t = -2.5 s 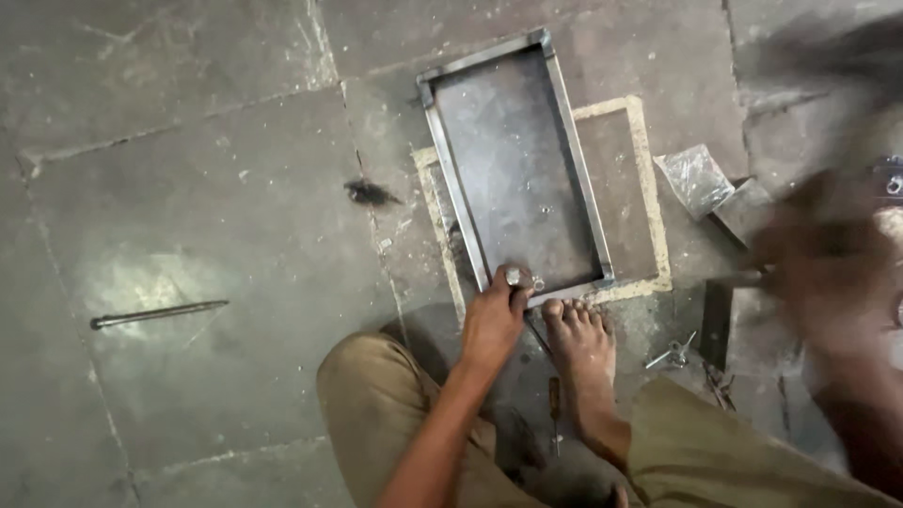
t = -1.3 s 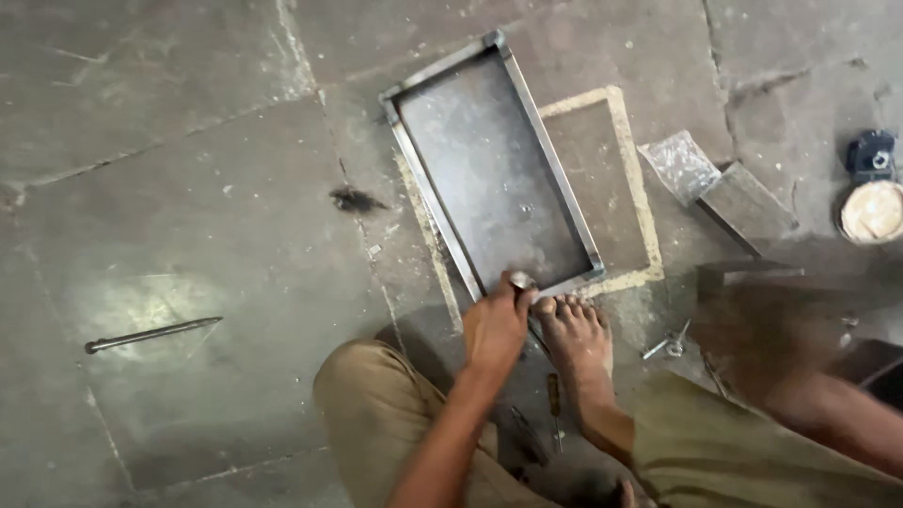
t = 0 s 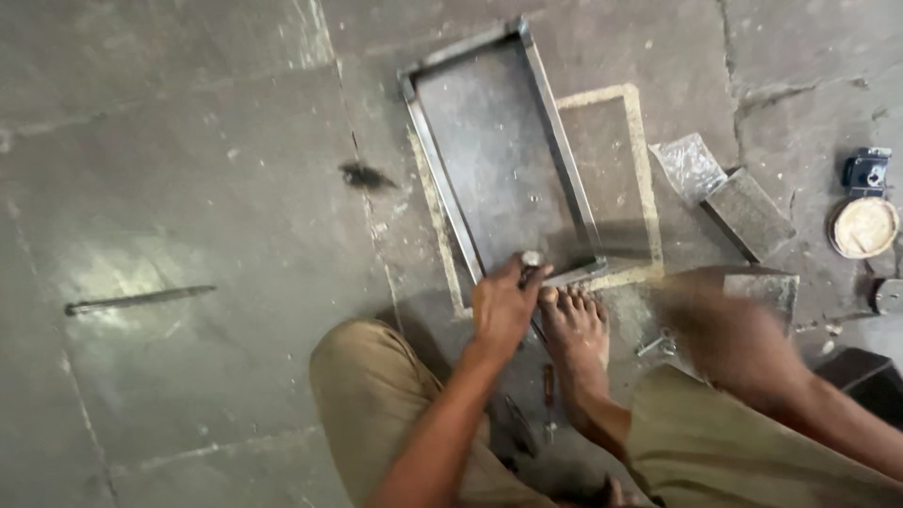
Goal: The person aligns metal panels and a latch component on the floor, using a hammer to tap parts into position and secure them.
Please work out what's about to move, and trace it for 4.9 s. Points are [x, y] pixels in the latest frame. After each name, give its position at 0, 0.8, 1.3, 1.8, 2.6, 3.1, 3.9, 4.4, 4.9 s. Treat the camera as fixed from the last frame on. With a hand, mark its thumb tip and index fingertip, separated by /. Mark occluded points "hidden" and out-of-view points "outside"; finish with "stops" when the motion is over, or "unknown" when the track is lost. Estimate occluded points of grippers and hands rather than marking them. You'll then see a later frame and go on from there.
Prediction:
wooden-handled hammer: [663, 299] [663, 282] [662, 271] [722, 232] [847, 151] [617, 302] [621, 291] [628, 300] [598, 213]
short steel punch: [529, 265] [528, 268] [520, 265] [527, 272] [528, 274] [526, 280] [535, 283] [539, 285] [472, 258]
left hand: [544, 268]/[527, 263] [548, 272]/[528, 262] [536, 273]/[528, 263] [543, 277]/[524, 261] [542, 280]/[524, 268] [535, 282]/[520, 274] [537, 288]/[525, 270] [543, 294]/[538, 269] [491, 267]/[482, 255]
right hand: [621, 330]/[625, 309] [567, 312]/[570, 297] [681, 326]/[703, 324] [562, 328]/[564, 316] [600, 297]/[608, 278] [668, 341]/[676, 318] [673, 334]/[688, 322] [633, 351]/[641, 333] [587, 260]/[617, 260]

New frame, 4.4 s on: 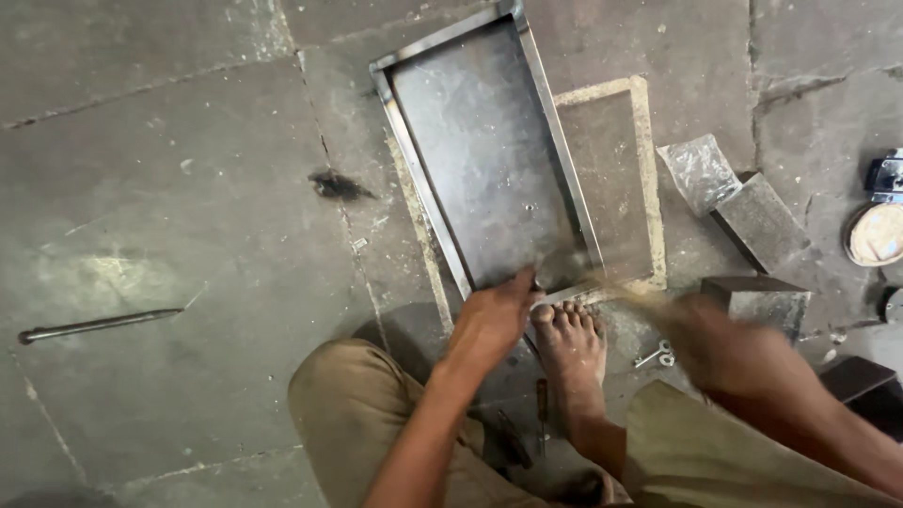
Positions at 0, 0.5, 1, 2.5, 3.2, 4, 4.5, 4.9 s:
rectangular steel door panel: [487, 159] [493, 159] [547, 146] [514, 163] stops
wooden-handled hammer: [628, 296] [601, 200] [605, 218] [656, 282] [883, 212] [883, 259] [883, 286] [651, 324]
short steel punch: [533, 284] [460, 257] [494, 265] [491, 280] [553, 280] [560, 287] [550, 295] [543, 282]
left hand: [538, 294]/[533, 264] [482, 268]/[471, 252] [510, 274]/[498, 263] [519, 279]/[509, 273] [531, 292]/[540, 272] [522, 290]/[546, 275] [510, 295]/[539, 281] [507, 285]/[528, 265]
right hand: [631, 351]/[640, 332] [587, 253]/[619, 253] [603, 265]/[630, 264] [678, 347]/[707, 325] [569, 311]/[580, 297] [555, 331]/[553, 322] [551, 345]/[552, 317] [550, 350]/[548, 320]

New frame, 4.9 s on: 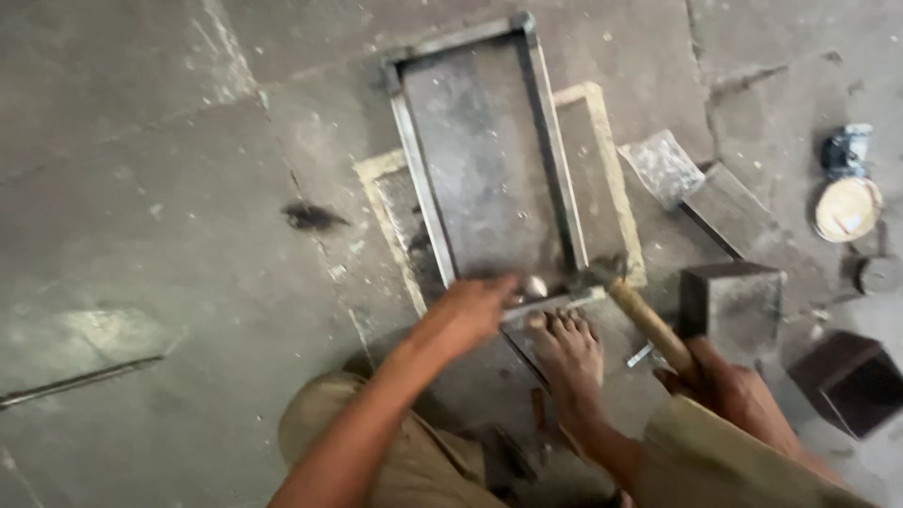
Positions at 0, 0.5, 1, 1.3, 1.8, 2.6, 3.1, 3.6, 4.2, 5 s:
rectangular steel door panel: [485, 171] [485, 171] [485, 171] [485, 171] [485, 171] [485, 171] [485, 171] [485, 171] [486, 154] [474, 96]
wooden-handled hammer: [643, 317] [823, 206] [788, 301] [768, 354] [807, 300] [889, 185] [602, 285] [595, 279] [605, 325] [605, 325]
short steel punch: [533, 288] [467, 252] [529, 278] [537, 274] [510, 268] [485, 262] [497, 265] [500, 262] hidden hidden
flat rectangular metal block: [728, 209] [728, 209] [728, 209] [728, 209] [728, 209] [728, 209] [728, 209] [728, 209] [728, 209] [514, 320]
small clear plastic bag: [660, 168] [660, 168] [660, 168] [660, 168] [660, 168] [660, 168] [660, 168] [660, 168] [660, 168] [641, 137]
left hand: [498, 295]/[516, 273] [483, 266]/[481, 237] [516, 291]/[522, 262] [511, 289]/[525, 260] [513, 283]/[506, 258] [510, 271]/[487, 259] [509, 271]/[491, 261] [509, 274]/[493, 257] [474, 314]/[473, 281] [466, 266]/[453, 239]
right hand: [549, 356]/[542, 326] [555, 315]/[555, 299] [544, 315]/[544, 302] [547, 323]/[543, 310] [534, 318]/[533, 306] [575, 308]/[580, 286] [636, 330]/[652, 312] [642, 328]/[640, 299] [713, 239]/[765, 170] [550, 286]/[537, 255]

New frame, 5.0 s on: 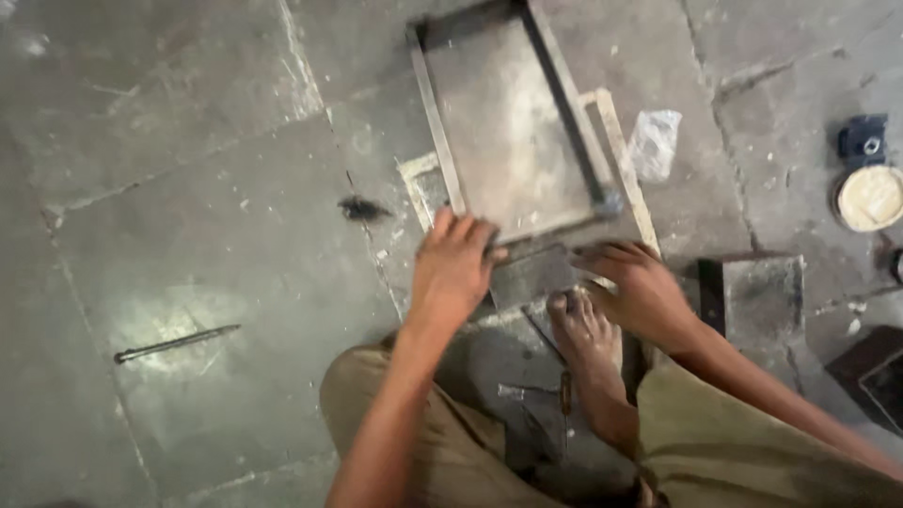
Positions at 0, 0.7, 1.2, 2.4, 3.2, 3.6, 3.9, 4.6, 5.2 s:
rectangular steel door panel: [511, 120] [504, 143] [497, 140] [541, 162] stops
wooden-handled hammer: [650, 337] [650, 337] [650, 337] [658, 350] [820, 326] [877, 249] [640, 260] [642, 267] [649, 338]
short steel punch: hidden hidden [476, 297] [552, 230] [563, 233] [559, 230] [560, 236] [551, 229] [526, 388]
flat rectangular metal block: [533, 275] [491, 286] stops
steel cube block: [752, 298] [752, 298] [752, 298] [752, 298] [752, 298] [752, 298] [752, 298] [752, 298] [739, 312]
small clear plastic bag: [653, 144] [857, 102] stops
left hand: [504, 255]/[494, 233] [547, 431]/[539, 432] [516, 300]/[515, 286] [569, 243]/[551, 220] [576, 241]/[563, 218] [573, 236]/[555, 212] [569, 240]/[556, 215] [563, 237]/[554, 221] [541, 250]/[527, 247]
right hand: [585, 285]/[572, 256] [627, 290]/[645, 263] [575, 228]/[592, 194] [558, 324]/[558, 309] [601, 322]/[608, 297] [689, 320]/[708, 291] [668, 322]/[682, 306] [668, 335]/[685, 318] [696, 334]/[814, 298]

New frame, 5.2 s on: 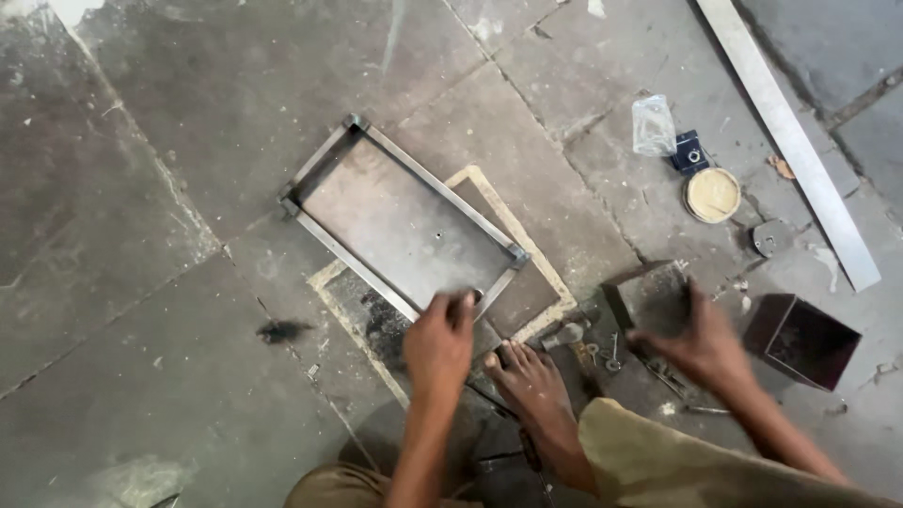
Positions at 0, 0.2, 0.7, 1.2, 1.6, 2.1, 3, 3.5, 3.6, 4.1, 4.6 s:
rectangular steel door panel: [404, 230] [399, 215] [247, 298] [270, 330] [281, 389] [296, 379] [310, 336] [275, 283] [286, 297] [391, 256] [389, 239]
wooden-handled hammer: [581, 360] [581, 360] [581, 360] [581, 360] [581, 360] [581, 360] [619, 352] [601, 330] [597, 331] [608, 354] [581, 308]
flat rectangular metal block: [480, 343] [480, 343] [480, 343] [480, 343] [464, 369] [483, 355] [478, 265] [478, 265] [478, 265] hidden hidden
steel cube block: [650, 299] [656, 285] [596, 228] [449, 249] [463, 275] [463, 275] [463, 275] [463, 275] [463, 275] hidden hidden
left hand: [470, 301]/[459, 303] [529, 230]/[507, 227] [325, 374]/[332, 356] [373, 380]/[348, 371] [407, 392]/[407, 372] [395, 372]/[386, 372] [344, 358]/[334, 397] [285, 289]/[288, 294] [305, 317]/[305, 314] [419, 276]/[402, 278] [415, 267]/[382, 241]
right hand: [633, 333]/[709, 268] [633, 322]/[703, 269] [600, 260]/[642, 188] [475, 275]/[490, 200] [496, 373]/[463, 335] [491, 377]/[495, 315] [584, 320]/[601, 282] [629, 367]/[644, 340] [633, 372]/[646, 344] [524, 366]/[517, 331] [606, 369]/[591, 312]

